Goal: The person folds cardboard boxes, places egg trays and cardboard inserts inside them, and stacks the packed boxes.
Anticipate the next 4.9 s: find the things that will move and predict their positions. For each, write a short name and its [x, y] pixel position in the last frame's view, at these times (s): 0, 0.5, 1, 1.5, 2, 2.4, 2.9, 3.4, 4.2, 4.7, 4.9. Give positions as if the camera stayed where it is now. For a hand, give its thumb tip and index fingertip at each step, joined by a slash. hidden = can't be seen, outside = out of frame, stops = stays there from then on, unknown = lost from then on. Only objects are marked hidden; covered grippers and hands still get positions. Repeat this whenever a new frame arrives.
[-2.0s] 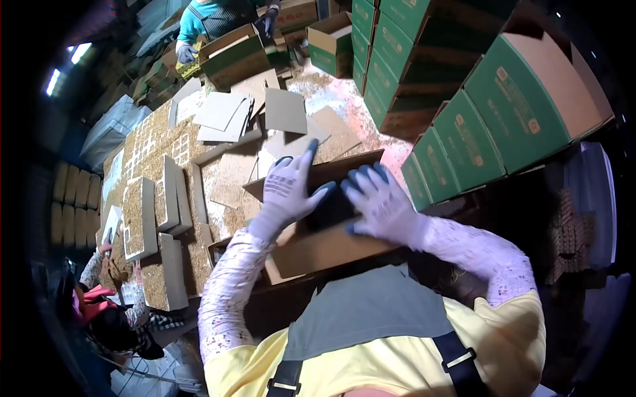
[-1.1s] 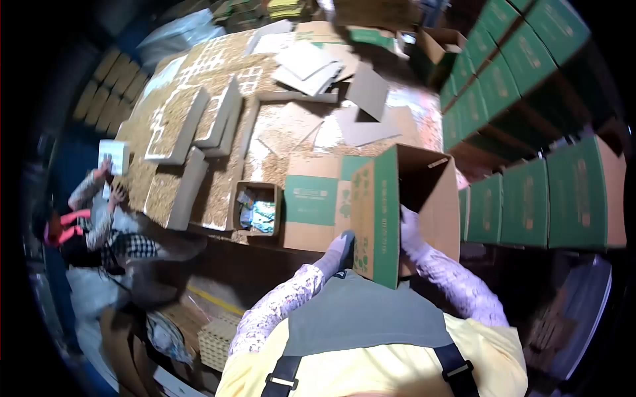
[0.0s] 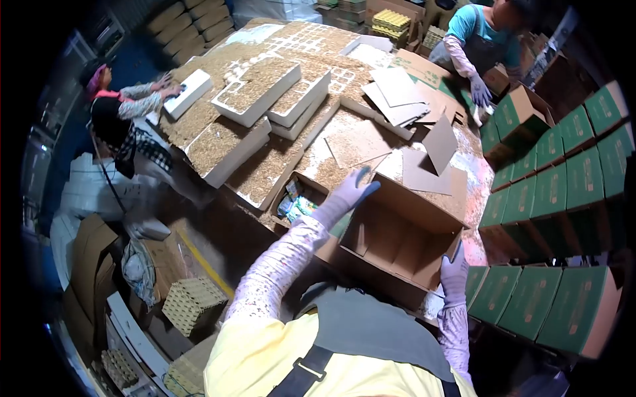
green and brown cardboard box: [399, 240] [408, 223] [412, 235] [398, 272] [390, 274] [398, 261] [394, 241] [392, 226] [392, 280] [399, 265] [402, 242]
foam egg tray with husks: [256, 89] [258, 85] [270, 85] [446, 213] [428, 237] [413, 240] [393, 240] [393, 240] hidden hidden hidden
foam egg tray with husks: [227, 149] [227, 149] [227, 149] [227, 149] [227, 149] [227, 149] [227, 149] [227, 135] [443, 245] [461, 251] [443, 238]
left hand: [366, 180]/[358, 163] [227, 103]/[216, 117] [231, 102]/[241, 100] [370, 183]/[384, 176] [379, 220]/[380, 184] [377, 221]/[378, 192] [317, 174]/[314, 162] [200, 156]/[203, 151] [369, 235]/[374, 211] [393, 228]/[389, 204] [380, 226]/[370, 206]
right hand: [445, 256]/[462, 240] [461, 243]/[468, 235] [465, 248]/[470, 240] [471, 252]/[472, 241] [467, 257]/[468, 250] [464, 261]/[466, 254] [469, 255]/[471, 248] [463, 250]/[468, 244] [471, 256]/[468, 250] [471, 253]/[466, 247] [462, 214]/[469, 214]

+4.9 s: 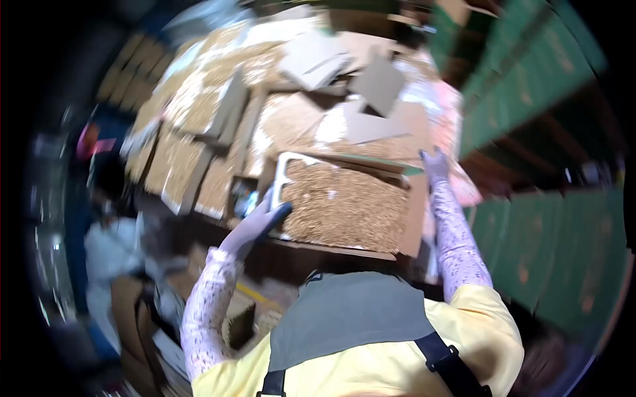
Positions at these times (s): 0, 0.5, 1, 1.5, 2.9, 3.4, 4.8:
green and brown cardboard box: [343, 213] [343, 213] [343, 213] [338, 210] [577, 67] [620, 214] [577, 175]
green and brown cardboard box: [285, 200] [285, 200] [285, 200] [285, 200] [285, 200] [285, 200] [351, 208]
foam egg tray with husks: [340, 203] [256, 215] [256, 215] [256, 215] hidden hidden hidden
cardboard insert sheet: [407, 137] [426, 133] [456, 154] [330, 217] hidden hidden hidden
left hand: [290, 206]/[284, 187] [247, 187]/[233, 177] [221, 178]/[220, 173] [273, 184]/[283, 179] [602, 273]/[612, 251] unknown
right hand: [421, 153]/[433, 149] [439, 146]/[440, 147] [469, 192]/[479, 174] [339, 225]/[334, 203] unknown

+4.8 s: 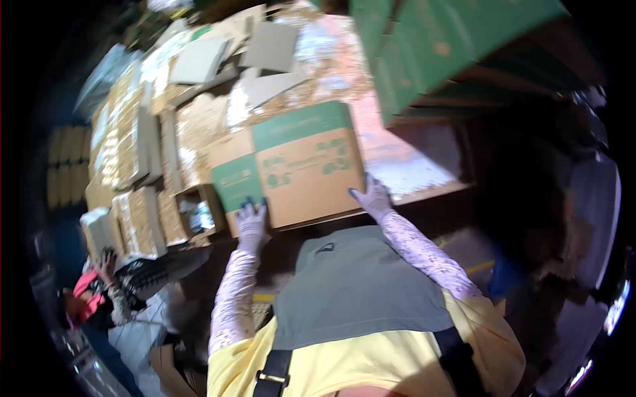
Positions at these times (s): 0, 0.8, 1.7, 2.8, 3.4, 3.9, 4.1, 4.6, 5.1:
green and brown cardboard box: [288, 169] [185, 211] [226, 177] [223, 177] [229, 176] [258, 191] [267, 209] [264, 176] [268, 163]
foam egg tray with husks: hidden hidden [75, 258] [90, 229] [94, 217] [187, 148] [239, 148] [265, 169] [270, 172]
left hand: [270, 232]/[260, 197] [174, 186]/[169, 189] [207, 217]/[195, 183] [102, 263]/[105, 256] [102, 239]/[104, 238] [149, 212]/[151, 199] [173, 202]/[177, 185] [222, 213]/[217, 203] [116, 259]/[125, 257]
right hand: [354, 191]/[370, 176] [283, 96]/[298, 105] [309, 176]/[320, 153] [298, 137]/[311, 107] [294, 139]/[307, 108] [317, 122]/[318, 115] [320, 120]/[307, 118] [328, 124]/[323, 117] [340, 128]/[338, 116]

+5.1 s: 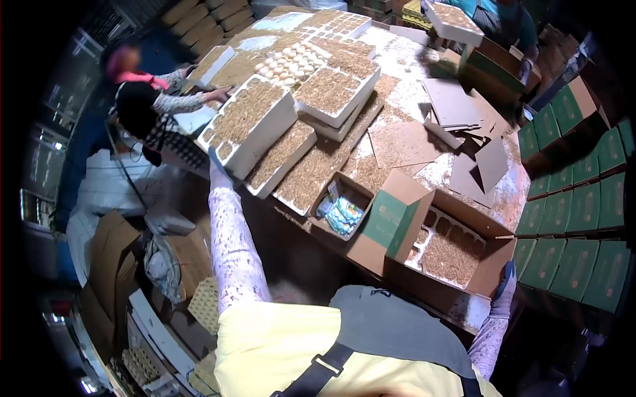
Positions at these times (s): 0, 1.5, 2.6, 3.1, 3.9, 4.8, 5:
green and brown cardboard box: [452, 248] [442, 257] [448, 252] [448, 252] [448, 252] [486, 274] [499, 313]
foam egg tray with husks: [246, 121] [460, 185] [439, 247] [439, 247] [439, 247] hidden hidden
cardboard insert sheet: [491, 164] [491, 164] [491, 164] [505, 192] [474, 256] [545, 333] [545, 333]
left hand: [212, 145]/[216, 152] [409, 200]/[417, 189] [424, 243]/[416, 235] [336, 220]/[327, 216] [423, 220]/[423, 200] [440, 222]/[434, 226] [465, 264]/[461, 271]
right hand: [505, 271]/[506, 262] [505, 262]/[503, 255] [488, 188]/[492, 187] [502, 215]/[498, 216] [486, 295]/[488, 279] [499, 283]/[495, 274] [505, 318]/[503, 312]

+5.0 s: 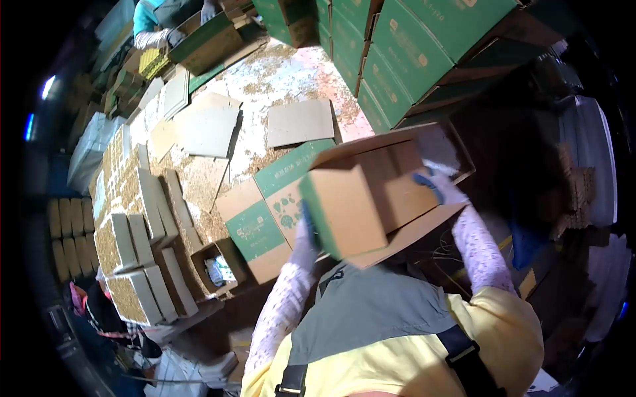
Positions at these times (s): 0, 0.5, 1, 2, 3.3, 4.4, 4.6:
green and brown cardboard box: [378, 198] [436, 150] stops
green and brown cardboard box: [270, 208] [270, 208] [272, 224] [269, 239] [245, 237] [301, 207] [305, 204]
foam egg tray with husks: [131, 300] [131, 300] [131, 300] [131, 300] [131, 300] [147, 286] [144, 301]
left hand: [304, 201]/[322, 200] [282, 275]/[274, 251] [258, 266]/[256, 252] [232, 261]/[223, 262] [295, 272]/[297, 263] [131, 312]/[124, 310] [138, 338]/[137, 328]
right hand: [415, 174]/[413, 167] [507, 163]/[499, 156] [374, 184]/[376, 175] [317, 141]/[336, 151] [297, 240]/[294, 226] [321, 179]/[326, 159] [325, 177]/[331, 158]

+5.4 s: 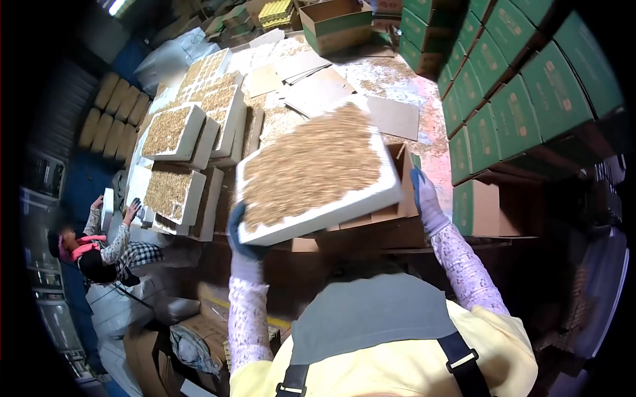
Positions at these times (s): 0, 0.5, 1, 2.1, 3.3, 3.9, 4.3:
green and brown cardboard box: [368, 213] [358, 202] [356, 193] [356, 233] [360, 199] stops
foam egg tray with husks: [313, 171] [355, 198] [345, 200] hidden hidden hidden hidden
foam egg tray with husks: [174, 194] [174, 194] [168, 191] [367, 185] [291, 203] [291, 203] hidden
cardboard insert sheet: [395, 118] [395, 118] [395, 118] [395, 118] [405, 99] [352, 197] [371, 194]
left hand: [236, 208]/[254, 195] [316, 218]/[310, 208] [182, 182]/[191, 179] [304, 215]/[296, 194] [264, 199]/[255, 200] [307, 199]/[300, 184] [320, 200]/[309, 197]
right hand: [414, 172]/[410, 167] [419, 178]/[412, 174] [415, 173]/[414, 168] [421, 176]/[414, 169] [428, 107]/[432, 93] [380, 234]/[366, 221] [401, 171]/[399, 155]

